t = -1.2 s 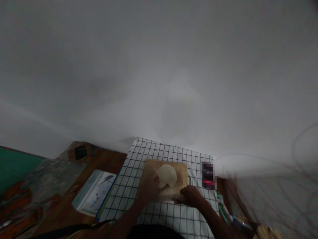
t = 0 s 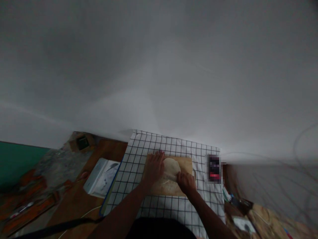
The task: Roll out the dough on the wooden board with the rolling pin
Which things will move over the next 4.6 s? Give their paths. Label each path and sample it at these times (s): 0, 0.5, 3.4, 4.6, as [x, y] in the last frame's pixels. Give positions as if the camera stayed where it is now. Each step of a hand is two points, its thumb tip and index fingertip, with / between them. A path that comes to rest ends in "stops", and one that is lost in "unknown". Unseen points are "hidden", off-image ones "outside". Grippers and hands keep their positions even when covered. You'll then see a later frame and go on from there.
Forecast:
wooden rolling pin: [170, 177] [169, 180] [166, 201] [168, 175]
left hand: [162, 164]/[165, 154] [163, 168]/[168, 158] [156, 173]/[159, 167] [160, 175]/[160, 161]

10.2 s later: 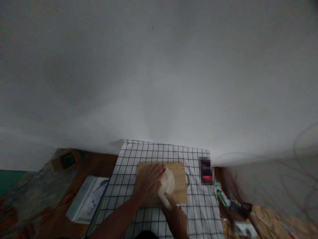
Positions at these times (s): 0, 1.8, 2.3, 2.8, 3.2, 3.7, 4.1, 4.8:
wooden rolling pin: [164, 200] [170, 221] [168, 213] [166, 205] [164, 197] [161, 184] [161, 183] [160, 198]
left hand: [159, 182]/[167, 170] [156, 197]/[161, 182] [160, 193]/[166, 186] [153, 181]/[158, 175] [154, 187]/[154, 177] [148, 185]/[147, 172] [151, 184]/[154, 169] [151, 187]/[156, 174]
right hand: [164, 208]/[167, 199] [180, 235]/[182, 237] unknown

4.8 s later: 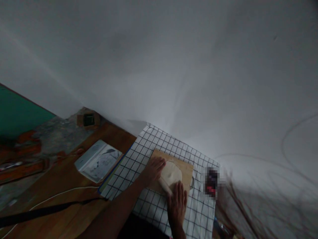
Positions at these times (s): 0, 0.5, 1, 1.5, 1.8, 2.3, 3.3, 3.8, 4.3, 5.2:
wooden rolling pin: [165, 187] [166, 190] [177, 177] [176, 185] [173, 188] [165, 191] [190, 213] [190, 212] [191, 211] [196, 215]
left hand: [160, 173]/[168, 164] [160, 176]/[167, 167] [168, 166]/[172, 156] [172, 170]/[177, 161] [170, 173]/[178, 165] [158, 181]/[165, 171] [170, 180]/[178, 169] [175, 175]/[173, 172] [169, 200]/[175, 190] unknown
right hand: [170, 195]/[176, 184] [174, 199]/[172, 193] [187, 174]/[185, 174] [186, 185]/[188, 174] [178, 195]/[184, 185] [174, 206]/[171, 196] [193, 236]/[190, 231] unknown

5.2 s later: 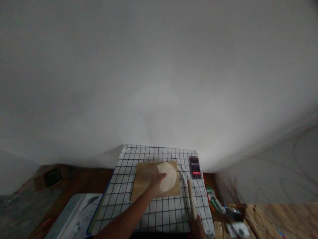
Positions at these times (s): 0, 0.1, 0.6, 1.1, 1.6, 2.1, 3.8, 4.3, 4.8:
wooden rolling pin: [192, 201] [191, 200] [183, 196] [169, 182] [168, 179] [168, 182] [165, 189] [168, 181] [169, 185]

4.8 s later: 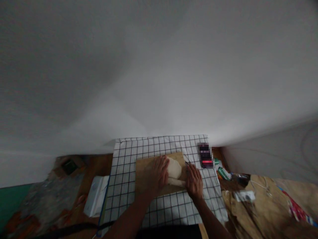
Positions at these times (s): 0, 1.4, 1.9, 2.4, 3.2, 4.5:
wooden rolling pin: [175, 182] [172, 179] [172, 179] [167, 186] [169, 177] [172, 172]
left hand: [166, 172]/[170, 161] [164, 163]/[165, 153] [166, 163]/[170, 154] [159, 179]/[162, 168] [161, 167]/[163, 158] [163, 162]/[165, 153]
right hand: [190, 177]/[188, 166] [185, 179]/[184, 177] [184, 181]/[186, 170] [178, 192]/[179, 181] [181, 181]/[177, 175] [181, 164]/[178, 155]

